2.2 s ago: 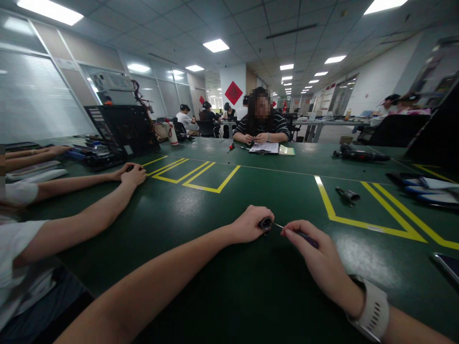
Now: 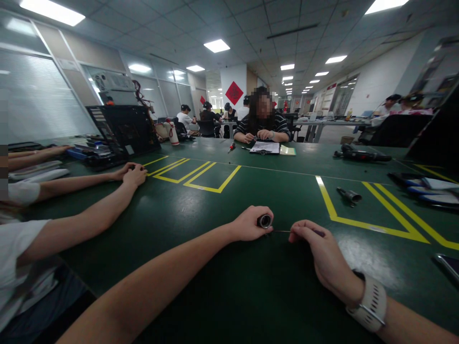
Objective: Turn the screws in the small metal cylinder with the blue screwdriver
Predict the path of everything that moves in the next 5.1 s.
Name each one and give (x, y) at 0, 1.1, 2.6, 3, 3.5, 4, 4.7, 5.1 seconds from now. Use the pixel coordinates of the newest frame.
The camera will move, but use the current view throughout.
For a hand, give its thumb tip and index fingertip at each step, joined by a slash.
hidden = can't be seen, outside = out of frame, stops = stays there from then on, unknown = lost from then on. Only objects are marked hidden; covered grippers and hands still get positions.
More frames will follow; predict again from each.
small metal cylinder with black tip: (265, 221) (266, 221) (266, 223) (265, 222) (263, 218) (259, 210) (256, 210) (254, 199)
blue screwdriver: (298, 231) (285, 241) (288, 225) (289, 227) (292, 231) (294, 227) (282, 236) (305, 228)
left hand: (272, 231)/(272, 225) (266, 225)/(271, 223) (264, 225)/(270, 226) (259, 222)/(267, 225) (259, 221)/(267, 220) (261, 214)/(262, 210) (254, 216)/(259, 211) (257, 210)/(261, 200)
right hand: (292, 226)/(291, 234) (281, 242)/(271, 240) (293, 220)/(289, 225) (293, 224)/(289, 228) (293, 225)/(291, 232) (285, 227)/(280, 224) (276, 242)/(272, 235) (296, 218)/(292, 230)

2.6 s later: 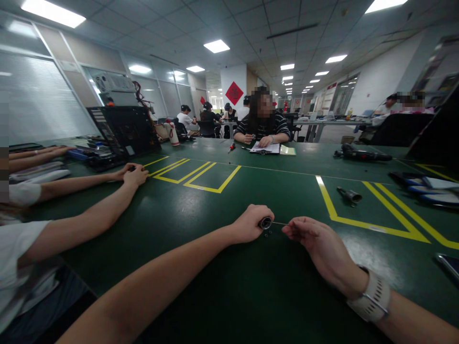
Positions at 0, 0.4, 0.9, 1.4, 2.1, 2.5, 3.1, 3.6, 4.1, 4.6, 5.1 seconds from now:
small metal cylinder with black tip: (266, 223) (265, 222) (263, 218) (259, 210) (256, 210) (254, 199) (258, 213) (260, 215) (262, 218) (259, 222) (257, 221)
blue screwdriver: (288, 225) (289, 227) (292, 231) (294, 227) (282, 236) (304, 228) (298, 228) (303, 233) (295, 249) (292, 254) (309, 244)
left hand: (264, 225)/(270, 226) (259, 222)/(267, 225) (259, 221)/(266, 220) (261, 214)/(262, 210) (254, 216)/(259, 211) (257, 210)/(261, 200) (259, 220)/(263, 204) (261, 222)/(264, 206) (263, 226)/(266, 210) (264, 221)/(266, 215) (260, 221)/(264, 215)
right hand: (293, 220)/(289, 225) (293, 224)/(288, 228) (293, 225)/(291, 232) (284, 227)/(280, 224) (276, 242)/(272, 235) (295, 218)/(292, 230) (290, 216)/(289, 234) (294, 219)/(295, 240) (285, 248)/(281, 255) (282, 252)/(276, 258) (298, 238)/(292, 251)

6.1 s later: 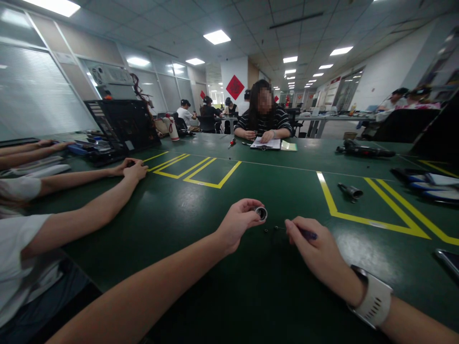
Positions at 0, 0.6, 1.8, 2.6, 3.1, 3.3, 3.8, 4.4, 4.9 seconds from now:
blue screwdriver: (301, 232) (293, 250) (287, 256) (297, 227) (299, 240) (303, 241) (296, 244) (296, 245) (302, 232)
left hand: (262, 217)/(263, 206) (265, 219)/(267, 210) (264, 220)/(269, 214) (262, 218)/(259, 204) (262, 218)/(260, 205) (263, 217)/(264, 207) (266, 219)/(271, 211) (265, 219)/(268, 210) (265, 221)/(262, 209)
right hand: (287, 223)/(293, 242) (282, 246)/(280, 251) (277, 250)/(275, 256) (290, 216)/(287, 232) (289, 230)/(291, 251) (295, 237)/(288, 246) (285, 241)/(280, 245) (285, 242)/(278, 245) (292, 225)/(285, 231)

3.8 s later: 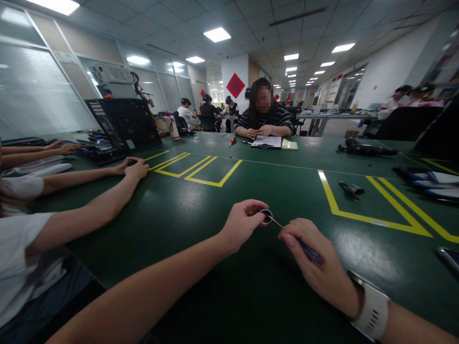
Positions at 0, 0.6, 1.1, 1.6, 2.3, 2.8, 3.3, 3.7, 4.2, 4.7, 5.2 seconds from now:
blue screwdriver: (298, 242) (297, 242) (303, 229) (298, 227) (288, 221) (286, 226) (286, 222) (288, 223) (293, 225) (297, 224) (295, 232)
left hand: (267, 217)/(272, 209) (266, 217)/(270, 208) (266, 219)/(263, 207) (268, 214)/(264, 213) (272, 220)/(266, 220) (266, 220)/(266, 222) (271, 220)/(267, 221) (268, 221)/(268, 222) (270, 219)/(269, 215) (270, 221)/(268, 213) (267, 222)/(268, 220)
right hand: (287, 238)/(281, 243) (286, 240)/(280, 242) (294, 223)/(286, 229) (288, 223)/(283, 229) (291, 216)/(283, 221) (287, 224)/(281, 231) (291, 217)/(285, 222) (294, 215)/(289, 223) (299, 217)/(295, 225) (303, 217)/(299, 224) (286, 229)/(281, 235)

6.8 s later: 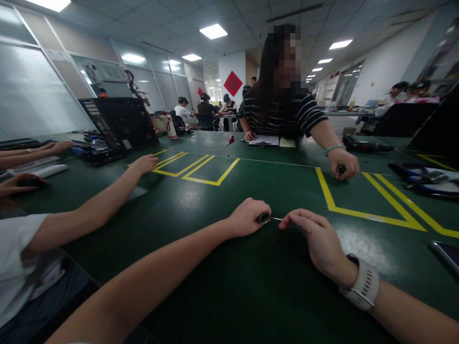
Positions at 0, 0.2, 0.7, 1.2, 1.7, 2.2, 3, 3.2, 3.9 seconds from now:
blue screwdriver: (288, 221) (288, 219) (292, 221) (289, 221) (296, 229) (292, 222) (294, 220) (296, 222) (302, 221)
right hand: (290, 215)/(285, 223) (291, 213)/(286, 221) (295, 213)/(290, 220) (291, 216)/(282, 223) (289, 226)/(282, 234) (295, 214)/(290, 224) (296, 212)/(292, 219) (298, 212)/(296, 220) (299, 213)/(298, 223)

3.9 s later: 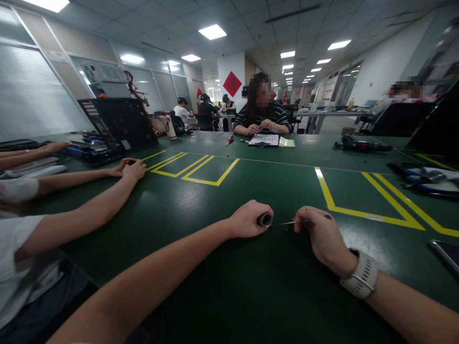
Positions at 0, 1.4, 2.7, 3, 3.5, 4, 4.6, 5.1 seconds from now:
small metal cylinder with black tip: (265, 220) (264, 218) (266, 218) (260, 222) (273, 196) (333, 187) (354, 189) (354, 189)
blue screwdriver: (301, 221) (281, 217) (289, 214) (263, 201) (279, 192) (336, 183) (381, 166) (362, 178)
left hand: (268, 227)/(270, 223) (250, 174)/(252, 173) (267, 202)/(271, 199) (249, 187)/(251, 185) (246, 189)/(249, 187) (246, 191)/(249, 190) stops
right hand: (298, 213)/(297, 224) (271, 221)/(268, 216) (277, 221)/(274, 214) (261, 232)/(257, 219) (276, 203)/(272, 203) (328, 186)/(327, 187) (364, 169)/(370, 171) (408, 161)/(416, 172)

